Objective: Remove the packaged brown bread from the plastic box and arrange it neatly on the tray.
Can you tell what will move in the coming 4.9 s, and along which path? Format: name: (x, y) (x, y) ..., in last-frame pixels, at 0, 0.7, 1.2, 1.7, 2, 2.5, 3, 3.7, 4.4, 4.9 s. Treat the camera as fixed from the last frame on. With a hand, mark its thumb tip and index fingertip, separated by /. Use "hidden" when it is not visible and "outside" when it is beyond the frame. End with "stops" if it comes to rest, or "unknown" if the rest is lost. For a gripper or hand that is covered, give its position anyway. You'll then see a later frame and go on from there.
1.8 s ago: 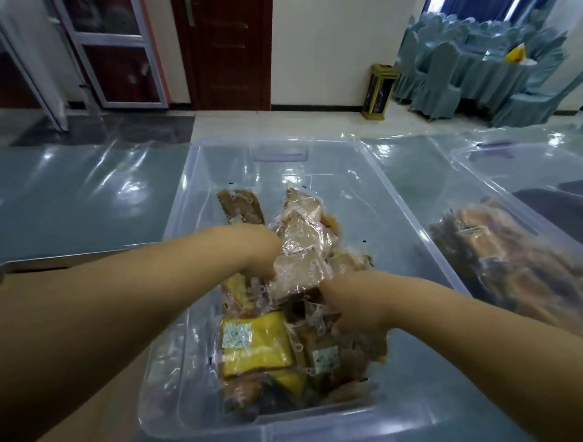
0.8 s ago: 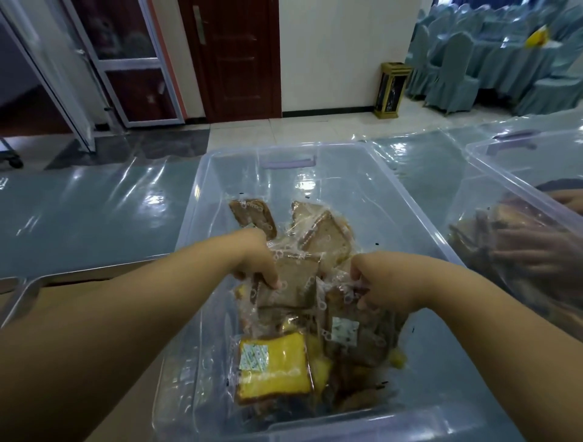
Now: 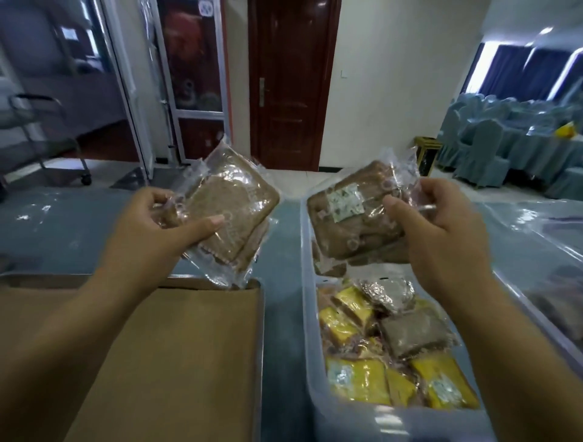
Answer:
bunch of packaged brown bread slices: (223, 211) (155, 299) (211, 298) (215, 295) (212, 296) (227, 296) stops
bunch of packaged brown bread slices with label: (360, 211) (205, 313) (237, 302) (246, 298) (245, 299) (252, 299) stops
bunch of packaged brown bread slices: (387, 293) (387, 293) (387, 293) (387, 293) (387, 293) (387, 293) (387, 293) (390, 281) (352, 298) (329, 273)
bunch of packaged brown bread slices: (414, 332) (414, 332) (414, 332) (414, 332) (414, 332) (414, 332) (414, 332) (408, 332) (418, 310) (385, 284)
left hand: (220, 222)/(189, 202) (160, 311)/(138, 284) (216, 324)/(217, 289) (227, 314)/(224, 284) (224, 320)/(221, 284) (197, 289)/(195, 277) (351, 291)/(337, 285) (382, 278)/(368, 264) (350, 263)/(362, 257) (330, 241)/(335, 242)
right hand: (388, 191)/(397, 184) (218, 295)/(230, 289) (232, 305)/(242, 287) (256, 296)/(255, 282) (258, 297)/(259, 282) (214, 288)/(221, 275) (403, 296)/(404, 281) (418, 326)/(412, 310) (429, 287)/(415, 279) (386, 259)/(379, 251)

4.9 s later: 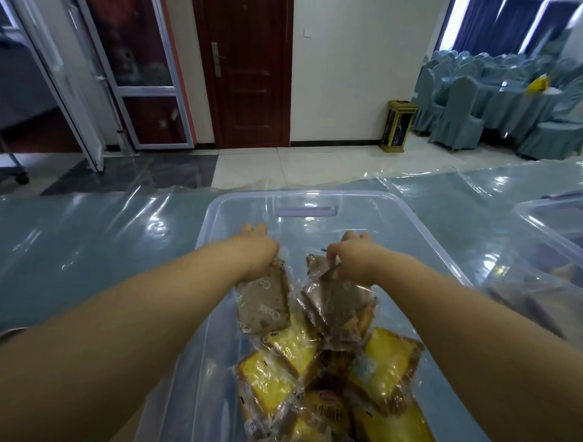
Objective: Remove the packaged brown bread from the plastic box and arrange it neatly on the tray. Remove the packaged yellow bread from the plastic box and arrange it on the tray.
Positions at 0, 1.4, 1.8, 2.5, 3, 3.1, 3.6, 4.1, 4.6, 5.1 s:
bunch of packaged brown bread slices: (262, 299) (242, 235) outside outside (20, 377) (26, 373) (29, 357) (33, 354) stops
bunch of packaged brown bread slices: (337, 305) (358, 235) outside outside (53, 368) (66, 366) (79, 353) stops
left hand: (255, 259)/(265, 257) (221, 232)/(197, 212) outside outside outside/(1, 375) outside/(11, 389) (4, 413)/(18, 367) outside unknown
right hand: (335, 273)/(327, 261) (371, 225)/(395, 204) outside outside/(15, 353) (11, 407)/(60, 330) (30, 407)/(75, 327) (62, 368)/(86, 330) outside outside outside/(362, 386)

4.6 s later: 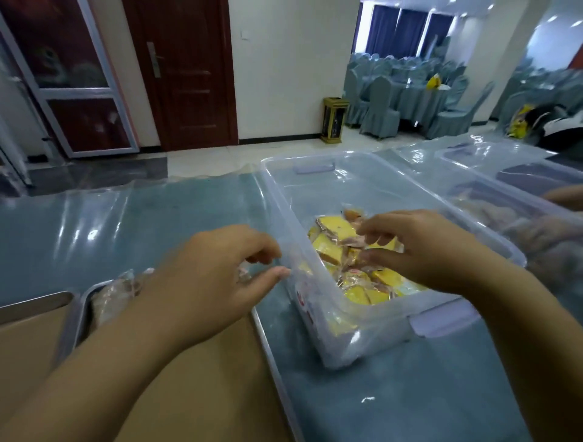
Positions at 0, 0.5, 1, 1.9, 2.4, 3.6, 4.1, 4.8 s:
bunch of packaged yellow bread slices: (360, 293) (360, 293) (347, 315) (343, 287) (338, 285) outside outside outside
bunch of packaged yellow bread slices: (406, 228) (406, 228) (395, 255) (389, 269) (403, 278) (117, 431) outside outside
left hand: (290, 272)/(282, 263) (369, 269)/(367, 254) (348, 302)/(360, 275) (348, 273)/(341, 259) (348, 268)/(337, 258) outside outside outside
right hand: (355, 254)/(351, 234) (400, 256)/(381, 238) (387, 241)/(378, 230) (380, 261)/(367, 247) (396, 282)/(387, 267) (122, 425)/(162, 374) outside/(29, 400) outside

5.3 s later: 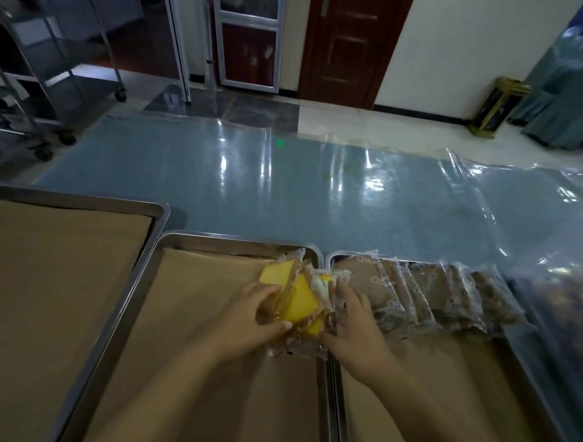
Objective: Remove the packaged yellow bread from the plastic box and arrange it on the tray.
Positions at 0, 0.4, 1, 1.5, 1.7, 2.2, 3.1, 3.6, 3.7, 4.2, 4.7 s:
bunch of packaged yellow bread slices: (284, 287) (268, 270) (267, 275) stops
bunch of packaged yellow bread slices: (314, 299) (303, 282) (305, 276) stops
left hand: (294, 323)/(283, 281) (291, 292)/(275, 261) (297, 332)/(287, 299) outside/(537, 423) outside unknown
right hand: (305, 329)/(321, 280) (316, 298)/(318, 261) (363, 322)/(363, 301) outside outside outside outside outside outside outside outside

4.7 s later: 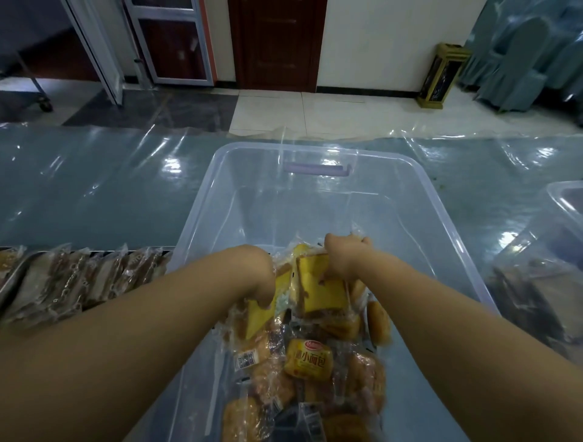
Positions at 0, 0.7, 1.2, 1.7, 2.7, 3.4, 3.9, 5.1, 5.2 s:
bunch of packaged yellow bread slices: (267, 303) (266, 267) (130, 297) outside outside outside outside outside outside
bunch of packaged yellow bread slices with raisins: (321, 283) (342, 247) (366, 285) hidden outside outside outside outside outside
left hand: (270, 300)/(255, 289) (264, 257)/(248, 261) (109, 343)/(67, 335) unknown
right hand: (319, 270)/(328, 251) (341, 238)/(356, 218) (386, 288)/(453, 220) unknown

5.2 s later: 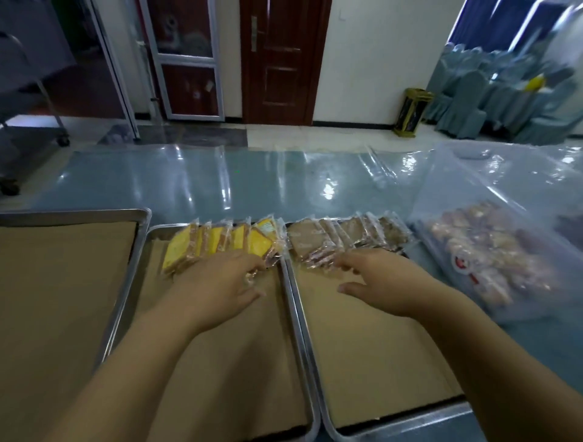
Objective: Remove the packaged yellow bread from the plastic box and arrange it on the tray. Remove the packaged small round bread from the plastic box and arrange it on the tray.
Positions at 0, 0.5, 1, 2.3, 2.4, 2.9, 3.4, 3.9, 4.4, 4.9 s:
bunch of packaged small round buns: (519, 257) (519, 257) (519, 257) (520, 254) (520, 255) (522, 238) (487, 261) (488, 264) (494, 265) (504, 240)
bunch of packaged small round buns: hidden hidden hidden (533, 293) (533, 294) (530, 264) (513, 269) (519, 275) (533, 260) (537, 247)
left hand: (267, 289)/(269, 262) (533, 340)/(516, 304) outside (505, 256)/(495, 249) (509, 260)/(499, 250) (505, 244)/(497, 233) (471, 265)/(461, 251) (471, 266)/(466, 254) (475, 261)/(477, 256) (483, 241)/(479, 231)
right hand: (332, 285)/(327, 260) outside outside (550, 259)/(528, 253) (547, 257)/(527, 252) (547, 240)/(553, 233) (520, 241)/(496, 233) (519, 242)/(503, 240) (536, 228)/(537, 228) (546, 220)/(560, 217)

